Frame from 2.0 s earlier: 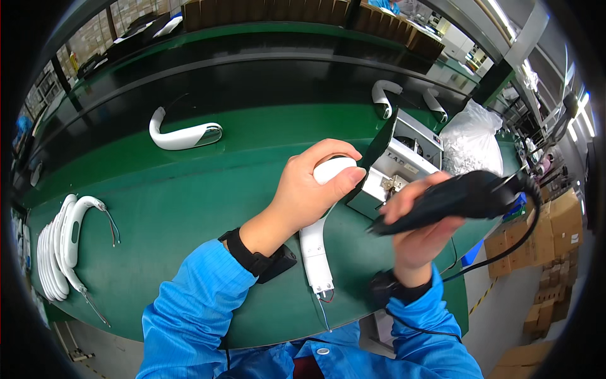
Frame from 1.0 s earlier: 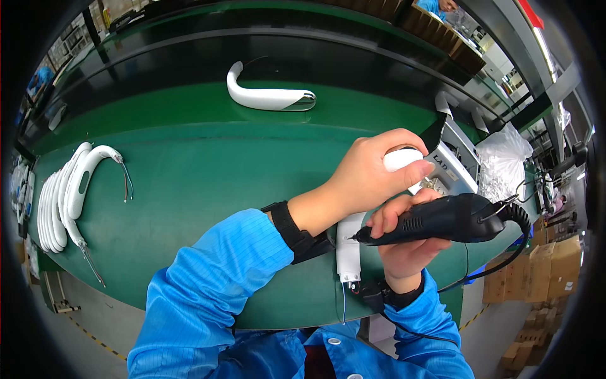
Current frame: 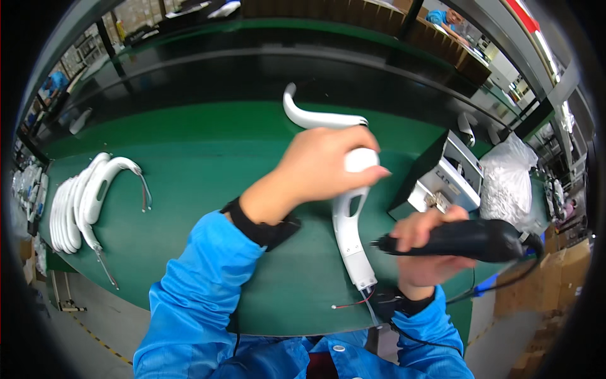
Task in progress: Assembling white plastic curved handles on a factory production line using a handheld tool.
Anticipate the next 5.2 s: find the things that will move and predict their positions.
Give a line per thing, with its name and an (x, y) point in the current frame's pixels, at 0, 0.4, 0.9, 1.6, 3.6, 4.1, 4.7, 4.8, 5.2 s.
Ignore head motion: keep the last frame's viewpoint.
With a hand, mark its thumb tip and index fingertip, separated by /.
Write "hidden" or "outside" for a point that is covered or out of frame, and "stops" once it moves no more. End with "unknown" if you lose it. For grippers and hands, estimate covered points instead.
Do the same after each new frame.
black electric screwdriver: (454, 240) (468, 220) (460, 216) (482, 218) (453, 247) (491, 188) (417, 240) (414, 240) (411, 233)
white curved plastic handle: (347, 220) (219, 88) (382, 119) stops
white curved plastic handle: (318, 118) (318, 118) (318, 118) (311, 139) (356, 240) (360, 236) (346, 243) (346, 243) (341, 241)
left hand: (371, 166)/(365, 148) (189, 101)/(174, 98) (349, 117)/(346, 100) (357, 135)/(328, 79) (417, 188)/(414, 178) (411, 186)/(407, 178) (415, 182)/(412, 177) (415, 182)/(411, 178) (411, 189)/(406, 176)
right hand: (474, 262)/(439, 210) (478, 243)/(452, 198) (465, 239)/(439, 198) (493, 237)/(468, 192) (465, 266)/(426, 216) (502, 197)/(476, 174) (432, 265)/(391, 218) (425, 266)/(385, 218) (427, 261)/(386, 214)

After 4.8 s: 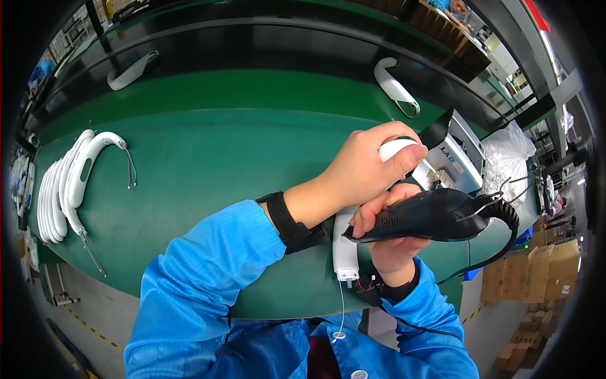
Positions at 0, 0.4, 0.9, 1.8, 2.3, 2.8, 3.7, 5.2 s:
black electric screwdriver: (422, 216) (419, 208) (462, 202) (446, 182) (475, 198) (508, 186) (434, 214) (436, 210)
white curved plastic handle: (347, 217) (341, 214) (310, 36) (396, 70) stops
white curved plastic handle: (132, 74) (132, 74) (132, 74) (205, 13) (310, 141) (372, 206) (348, 215) (342, 207)
left hand: (423, 153)/(416, 150) (417, 161)/(410, 148) (287, 53)/(271, 50) (227, 9)/outside (337, 88)/(315, 49) (408, 166)/(407, 123) (416, 156)/(413, 153) (407, 141)/(406, 138)
right hand: (435, 244)/(389, 191) (437, 239)/(390, 186) (484, 222)/(460, 175) (463, 198)/(440, 155) (493, 202)/(475, 171) (519, 198)/(499, 160) (454, 241)/(403, 195) (461, 239)/(414, 180)

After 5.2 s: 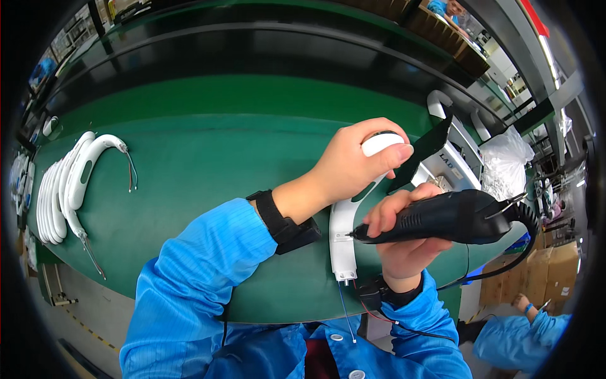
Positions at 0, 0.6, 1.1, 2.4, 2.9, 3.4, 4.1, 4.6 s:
black electric screwdriver: (436, 218) (408, 213) (460, 199) (502, 213) (499, 181) (449, 212) (437, 207) (507, 189)
white curved plastic handle: (343, 214) (338, 215) (285, 108) (359, 69) stops
white curved plastic handle: (80, 172) (80, 172) (80, 172) (140, 166) (384, 209) (360, 209) (356, 214) (362, 217)
left hand: (408, 150)/(407, 146) (407, 152)/(406, 148) (283, 51)/(267, 55) (93, 119)/(91, 107) (417, 151)/(413, 131) (416, 154)/(411, 138) (421, 159)/(416, 139) (415, 164)/(409, 146)
right hand: (460, 246)/(414, 188) (428, 238)/(380, 190) (483, 218)/(457, 171) (515, 235)/(499, 187) (512, 197)/(485, 163) (469, 240)/(424, 186) (456, 231)/(409, 192) (526, 204)/(507, 164)

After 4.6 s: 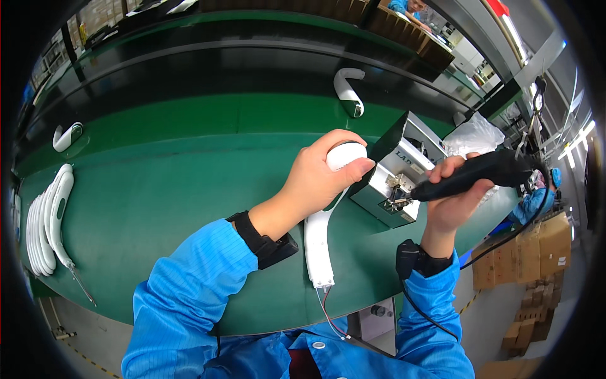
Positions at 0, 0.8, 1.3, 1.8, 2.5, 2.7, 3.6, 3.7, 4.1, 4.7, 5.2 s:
black electric screwdriver: (471, 175) (379, 212) (378, 213) (374, 215) (427, 207) (429, 186) (415, 182) (415, 182) (459, 191) (436, 174) (397, 213)
white curved plastic handle: (317, 223) (311, 225) (310, 226) (310, 228) (304, 214) (247, 133) (325, 83) stops
white curved plastic handle: (65, 139) (65, 139) (65, 139) (65, 139) (65, 139) (65, 139) (147, 84) (156, 80) (351, 219) (338, 230) (302, 225)
left hand: (366, 165)/(360, 148) (367, 163)/(362, 144) (368, 165)/(362, 146) (372, 168)/(363, 146) (326, 140)/(308, 129) (234, 71)/(218, 71) (145, 87)/(141, 72) (148, 65)/(149, 51) (334, 218)/(324, 155) (355, 157)/(359, 154) (354, 155)/(360, 155)
right hand: (493, 187)/(468, 150) (401, 236)/(356, 191) (397, 240)/(351, 193) (390, 239)/(345, 199) (454, 233)/(416, 174) (448, 207)/(417, 162) (417, 201)/(394, 161) (415, 197)/(392, 159) (474, 198)/(448, 165) (447, 180)/(416, 157) (420, 239)/(369, 192)

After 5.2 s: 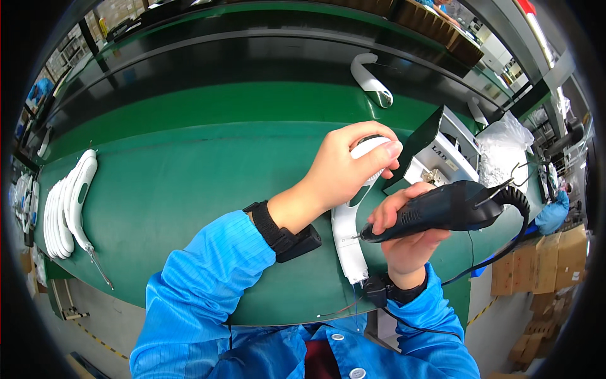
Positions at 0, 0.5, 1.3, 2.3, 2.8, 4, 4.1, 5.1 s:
black electric screwdriver: (434, 211) (431, 210) (425, 212) (496, 171) (442, 217) (416, 219) stops
left hand: (394, 148)/(399, 148) (398, 150)/(400, 148) (402, 157)/(403, 150) (405, 151)/(399, 139) (393, 143)/(396, 148) (405, 153)/(403, 154) (405, 153)/(403, 154) (390, 155)/(380, 144)
right hand: (455, 239)/(407, 188) (447, 240)/(397, 189) (437, 243)/(391, 195) (515, 185)/(486, 150) (466, 243)/(416, 189) (432, 249)/(383, 196) (434, 252)/(385, 197) (442, 242)/(401, 194)

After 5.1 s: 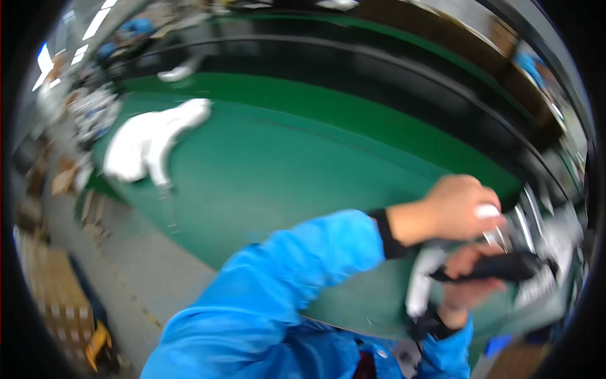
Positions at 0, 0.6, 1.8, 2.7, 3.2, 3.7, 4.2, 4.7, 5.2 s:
black electric screwdriver: (490, 268) (507, 259) (541, 262) (508, 266) (494, 253) (493, 256) (508, 270) (548, 244) (501, 254)
white curved plastic handle: (428, 262) (416, 107) stops
white curved plastic handle: (169, 135) (169, 135) (473, 240) (460, 237) (448, 240) (452, 243) (460, 242) (469, 242) (449, 240)
left hand: (490, 212)/(484, 202) (376, 116)/(368, 119) (488, 184)/(479, 179) (492, 196)/(490, 194) (496, 205)/(492, 198) (497, 206)/(491, 198) (496, 207)/(491, 199) (493, 201)/(491, 196) (491, 193)/(495, 197)
right hand: (500, 288)/(484, 244) (520, 276)/(510, 235) (544, 277)/(538, 238) (517, 292)/(496, 240) (498, 276)/(473, 232) (496, 278)/(471, 234) (514, 298)/(499, 239) (556, 253)/(543, 227) (510, 281)/(486, 229)

